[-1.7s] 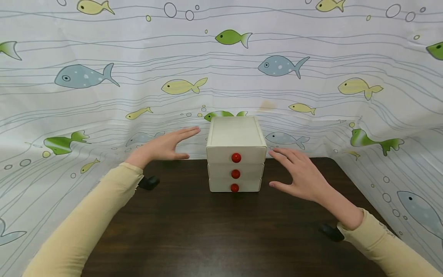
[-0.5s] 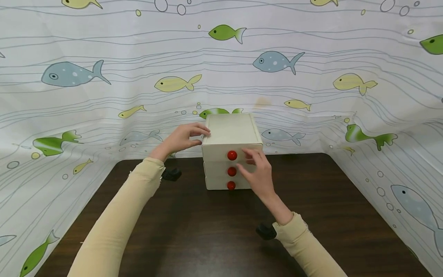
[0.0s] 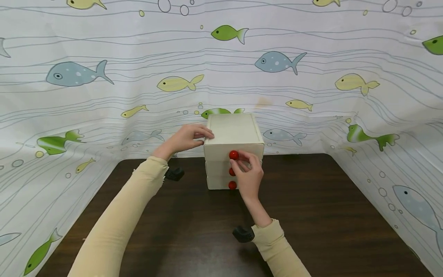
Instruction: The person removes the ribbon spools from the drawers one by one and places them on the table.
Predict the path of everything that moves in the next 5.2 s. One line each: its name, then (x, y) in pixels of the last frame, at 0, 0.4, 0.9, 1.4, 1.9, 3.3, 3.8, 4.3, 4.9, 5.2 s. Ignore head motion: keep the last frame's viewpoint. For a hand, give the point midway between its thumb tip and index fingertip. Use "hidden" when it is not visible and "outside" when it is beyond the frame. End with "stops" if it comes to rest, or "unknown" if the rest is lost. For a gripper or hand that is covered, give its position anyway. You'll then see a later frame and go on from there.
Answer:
cream plastic drawer with red knob: (234, 152) (234, 152) (234, 152) (234, 155) (234, 159) (235, 176) (235, 179) (237, 177) (237, 185) (238, 185)
right hand: (231, 156) (229, 155) (229, 155) (229, 158) (229, 164) (231, 186) (231, 190) (232, 184) (232, 195) (235, 195)

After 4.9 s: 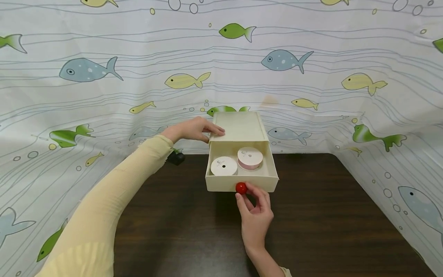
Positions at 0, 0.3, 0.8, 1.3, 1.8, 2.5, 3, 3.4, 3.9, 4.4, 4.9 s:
right hand: (237, 191) (240, 191) (240, 195) (250, 191) (255, 165) (229, 146) (221, 154) (220, 165) (217, 172) (218, 173) (220, 170)

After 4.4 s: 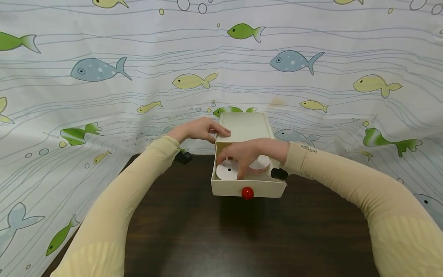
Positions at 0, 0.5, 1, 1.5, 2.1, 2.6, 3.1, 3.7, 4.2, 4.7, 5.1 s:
white ribbon spool: (229, 170) (231, 167) (234, 159) (247, 142) (276, 124) (297, 121) (303, 137) (298, 153) (293, 168) (292, 176) (293, 178)
right hand: (224, 174) (226, 171) (228, 162) (241, 145) (271, 125) (292, 123) (299, 138) (295, 153) (290, 169) (289, 176) (289, 178)

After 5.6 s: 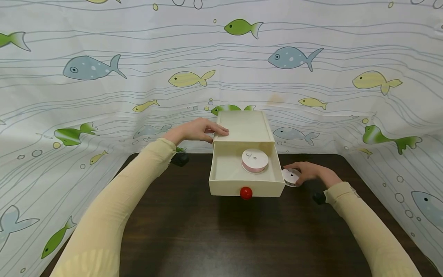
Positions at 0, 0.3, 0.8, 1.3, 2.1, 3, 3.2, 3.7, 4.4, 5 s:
pink ribbon spool: (255, 161) (255, 161) (255, 161) (255, 161) (255, 161) (255, 161) (255, 161) (254, 161) (234, 165) (233, 166)
right hand: (288, 177) (288, 177) (288, 174) (292, 157) (285, 131) (249, 150) (250, 158) (250, 164) (231, 169) (226, 172)

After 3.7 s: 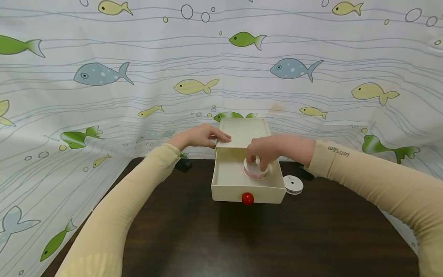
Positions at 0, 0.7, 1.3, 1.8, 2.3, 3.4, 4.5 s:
pink ribbon spool: (256, 167) (236, 170) (235, 171) (236, 172) (250, 153) (310, 141) (316, 177)
right hand: (252, 170) (233, 174) (228, 177) (230, 179) (243, 160) (304, 144) (311, 178)

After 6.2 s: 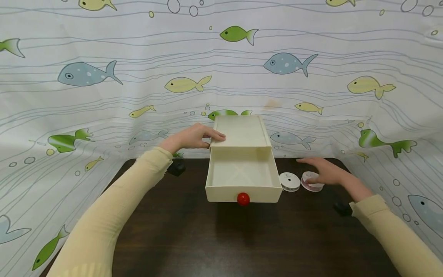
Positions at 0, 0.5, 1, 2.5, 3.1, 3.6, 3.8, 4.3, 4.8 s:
cream plastic drawer with red knob: (244, 193) (244, 193) (244, 193) (242, 174) (240, 162) (240, 157) stops
right hand: (300, 172) (291, 161) (268, 186) (242, 183) (239, 168) (238, 161) (238, 159) (240, 166) (237, 174)

